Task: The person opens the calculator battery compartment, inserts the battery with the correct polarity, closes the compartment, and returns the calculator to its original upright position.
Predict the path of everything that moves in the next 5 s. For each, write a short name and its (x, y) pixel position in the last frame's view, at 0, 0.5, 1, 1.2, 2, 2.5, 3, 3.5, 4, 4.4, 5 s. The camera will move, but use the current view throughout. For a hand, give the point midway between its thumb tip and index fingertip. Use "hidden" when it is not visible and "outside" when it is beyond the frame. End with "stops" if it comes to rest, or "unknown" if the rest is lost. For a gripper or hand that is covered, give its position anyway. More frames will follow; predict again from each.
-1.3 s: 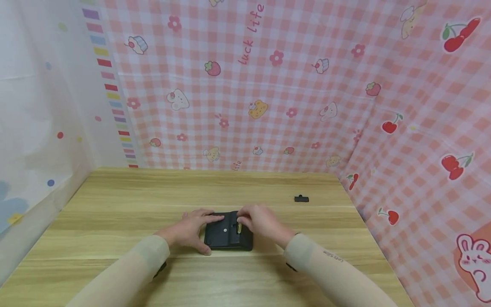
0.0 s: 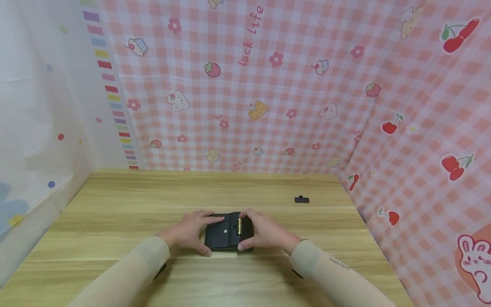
right hand: (237, 227) (238, 229) (238, 229) (237, 230) (237, 231) (246, 223) (286, 200) (299, 190) (296, 194) (292, 198) (288, 198)

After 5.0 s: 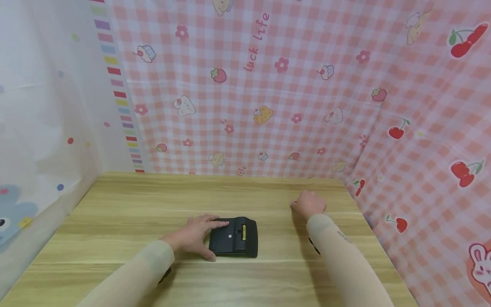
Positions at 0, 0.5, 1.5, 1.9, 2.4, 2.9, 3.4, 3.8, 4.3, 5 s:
black battery cover: hidden hidden hidden (300, 197) (298, 200) (292, 203) (271, 212) (263, 221) (256, 227) (250, 230)
right hand: (293, 202) (292, 200) (297, 199) (294, 197) (291, 198) (283, 204) (265, 213) (258, 221) (252, 229) (246, 231)

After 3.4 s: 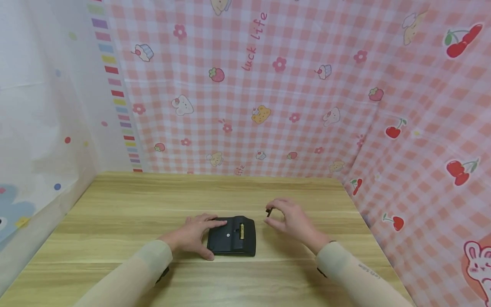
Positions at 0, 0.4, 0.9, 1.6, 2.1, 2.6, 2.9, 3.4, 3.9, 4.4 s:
black battery cover: (269, 211) (261, 220) (253, 226) (248, 229) (244, 230) stops
right hand: (263, 212) (256, 220) (250, 228) (244, 230) (242, 229) (239, 230) (238, 231) (237, 232) (237, 231) (249, 216)

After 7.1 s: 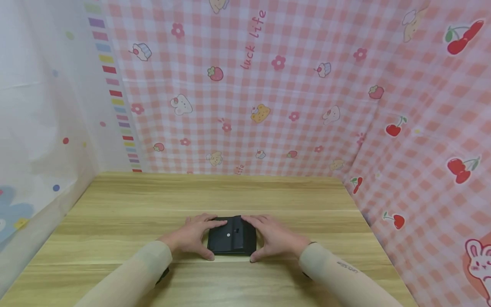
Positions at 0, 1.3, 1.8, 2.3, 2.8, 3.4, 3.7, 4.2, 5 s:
black calculator: (232, 235) (232, 234) (237, 226) (236, 222) (233, 217) (235, 213) (236, 214) (237, 215) (241, 218)
right hand: (244, 232) (244, 231) (250, 224) (248, 221) (253, 215) (259, 203) stops

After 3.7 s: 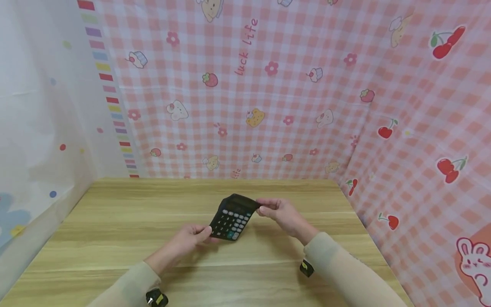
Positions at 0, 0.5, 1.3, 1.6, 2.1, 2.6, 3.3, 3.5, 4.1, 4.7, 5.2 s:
black calculator: (232, 217) (233, 218) (237, 221) (238, 223) (237, 225) (239, 221) (236, 216) (233, 215) (233, 214) (231, 206) (231, 200)
left hand: (215, 228) (215, 229) (219, 231) (218, 224) (221, 227) (222, 224) (219, 220) (217, 220) (217, 218) (217, 208) (217, 203)
right hand: (256, 203) (255, 201) (256, 202) (256, 204) (254, 204) (253, 201) (251, 206) (251, 213) (250, 214) (247, 206) (245, 201)

